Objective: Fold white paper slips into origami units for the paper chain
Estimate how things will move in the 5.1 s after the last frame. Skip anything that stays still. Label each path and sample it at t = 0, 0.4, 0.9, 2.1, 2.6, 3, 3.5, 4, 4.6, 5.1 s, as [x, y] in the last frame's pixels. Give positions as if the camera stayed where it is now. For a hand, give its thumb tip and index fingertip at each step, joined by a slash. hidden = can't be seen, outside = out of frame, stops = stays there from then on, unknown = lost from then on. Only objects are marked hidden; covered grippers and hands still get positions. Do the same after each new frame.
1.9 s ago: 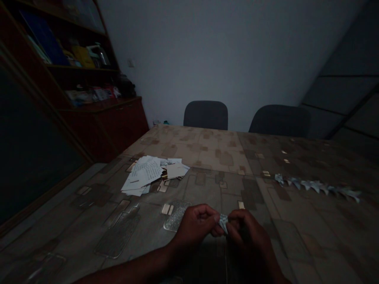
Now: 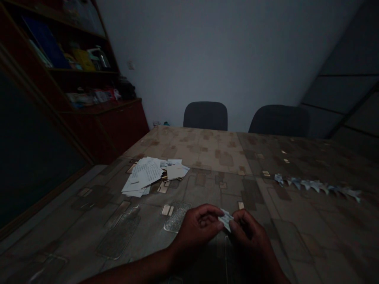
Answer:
left hand: [225, 224]/[224, 218] [223, 226]/[221, 218] [220, 220]/[217, 214] [223, 223]/[218, 215] [220, 222]/[217, 224] [220, 219]/[219, 215] [226, 228]/[224, 212] [223, 227]/[222, 213] [217, 221]/[219, 216] [219, 226]/[222, 219]
right hand: [230, 221]/[233, 229] [230, 223]/[229, 229] [228, 224]/[226, 231] [228, 222]/[228, 232] [229, 228]/[230, 238] [230, 223]/[231, 235] [229, 220]/[231, 231] [228, 219]/[231, 233] [224, 229]/[226, 225] [230, 227]/[225, 220]

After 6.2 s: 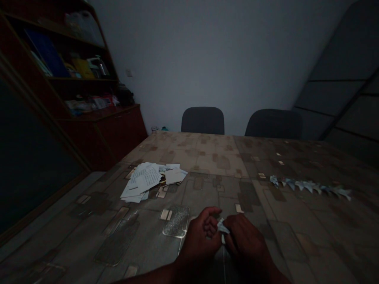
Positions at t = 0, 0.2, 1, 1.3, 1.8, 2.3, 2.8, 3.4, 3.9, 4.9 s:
folded white printed paper slip: [223, 228] [223, 228] [225, 229] [226, 230] [224, 231] [224, 233] [223, 233] [223, 235] stops
left hand: [220, 235]/[222, 217] [221, 237]/[225, 221] [224, 227]/[227, 223] [225, 232]/[226, 221] [225, 232]/[226, 221] [223, 235]/[224, 222] [220, 234]/[222, 225] [220, 236]/[221, 230] [223, 234]/[220, 229] [224, 233]/[220, 231]

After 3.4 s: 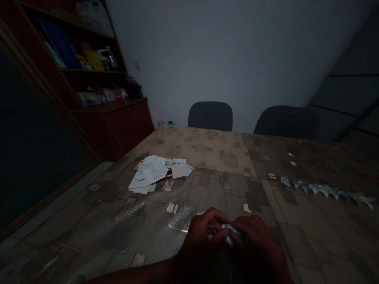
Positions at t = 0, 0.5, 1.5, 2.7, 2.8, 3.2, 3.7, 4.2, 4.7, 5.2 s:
folded white printed paper slip: [229, 233] [231, 234] [229, 235] [230, 231] [230, 232] [230, 229] [228, 225] [231, 224] [228, 225] [227, 228]
left hand: [226, 234]/[228, 228] [230, 233]/[226, 226] [231, 231]/[227, 229] [230, 228]/[226, 222] [230, 230]/[227, 224] [227, 223]/[224, 224] [227, 222]/[223, 223] [229, 228]/[225, 224] [228, 224]/[224, 221] [226, 223]/[224, 218]
right hand: [233, 231]/[229, 232] [239, 231]/[235, 232] [235, 231]/[230, 232] [237, 228]/[233, 233] [237, 227]/[233, 232] [235, 230]/[236, 224] [230, 232]/[232, 238] [232, 231]/[235, 234] [236, 223]/[235, 223] [232, 224]/[230, 227]

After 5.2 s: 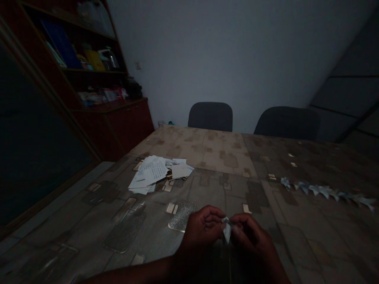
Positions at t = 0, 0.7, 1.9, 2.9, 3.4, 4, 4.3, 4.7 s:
folded white printed paper slip: [227, 229] [229, 231] [227, 230] [226, 233] [226, 233] [226, 234] [227, 236] [228, 239]
left hand: [226, 224]/[224, 219] [220, 234]/[228, 224] [226, 227]/[226, 223] [227, 223]/[229, 227] [226, 223]/[226, 228] [227, 223]/[226, 229] [228, 225]/[227, 231] [226, 231]/[230, 235]
right hand: [232, 225]/[229, 228] [235, 233]/[230, 236] [234, 223]/[233, 227] [231, 230]/[230, 229] [231, 228]/[229, 227] [231, 227]/[229, 227] [232, 227]/[229, 228] [230, 230]/[230, 230]

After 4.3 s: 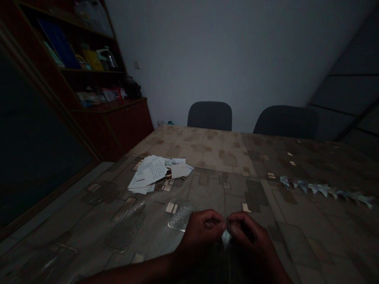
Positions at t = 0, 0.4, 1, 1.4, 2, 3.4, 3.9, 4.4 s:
left hand: [227, 224]/[226, 229] [225, 230]/[230, 234] [228, 229]/[230, 235] [226, 223]/[223, 228] [227, 224]/[224, 228] [230, 234]/[227, 232] stops
right hand: [231, 226]/[228, 227] [229, 228]/[229, 229] [232, 226]/[231, 236] [237, 219]/[232, 227] [230, 229]/[229, 231] [232, 226]/[232, 231] [230, 230]/[229, 233] [232, 226]/[234, 234]

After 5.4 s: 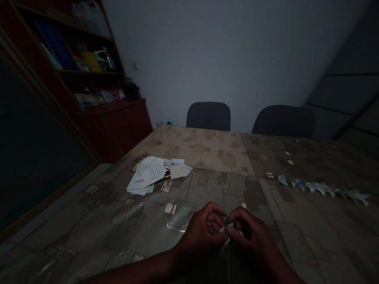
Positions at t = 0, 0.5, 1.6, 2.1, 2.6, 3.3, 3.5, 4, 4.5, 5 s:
folded white printed paper slip: [224, 234] [224, 224] stops
left hand: [227, 237]/[225, 220] [222, 225]/[222, 207] [224, 221]/[218, 205] [227, 223]/[222, 225] [231, 224]/[224, 225] [229, 222]/[223, 225] [228, 221]/[221, 227] [230, 222]/[223, 225] [229, 221]/[221, 227] [226, 224]/[222, 225]
right hand: [230, 226]/[231, 229] [230, 225]/[233, 231] [229, 223]/[229, 221] [230, 222]/[230, 221] [231, 221]/[231, 227] [229, 223]/[231, 233] [229, 222]/[229, 230] [231, 220]/[234, 230] [233, 220]/[234, 230] [231, 223]/[232, 226]

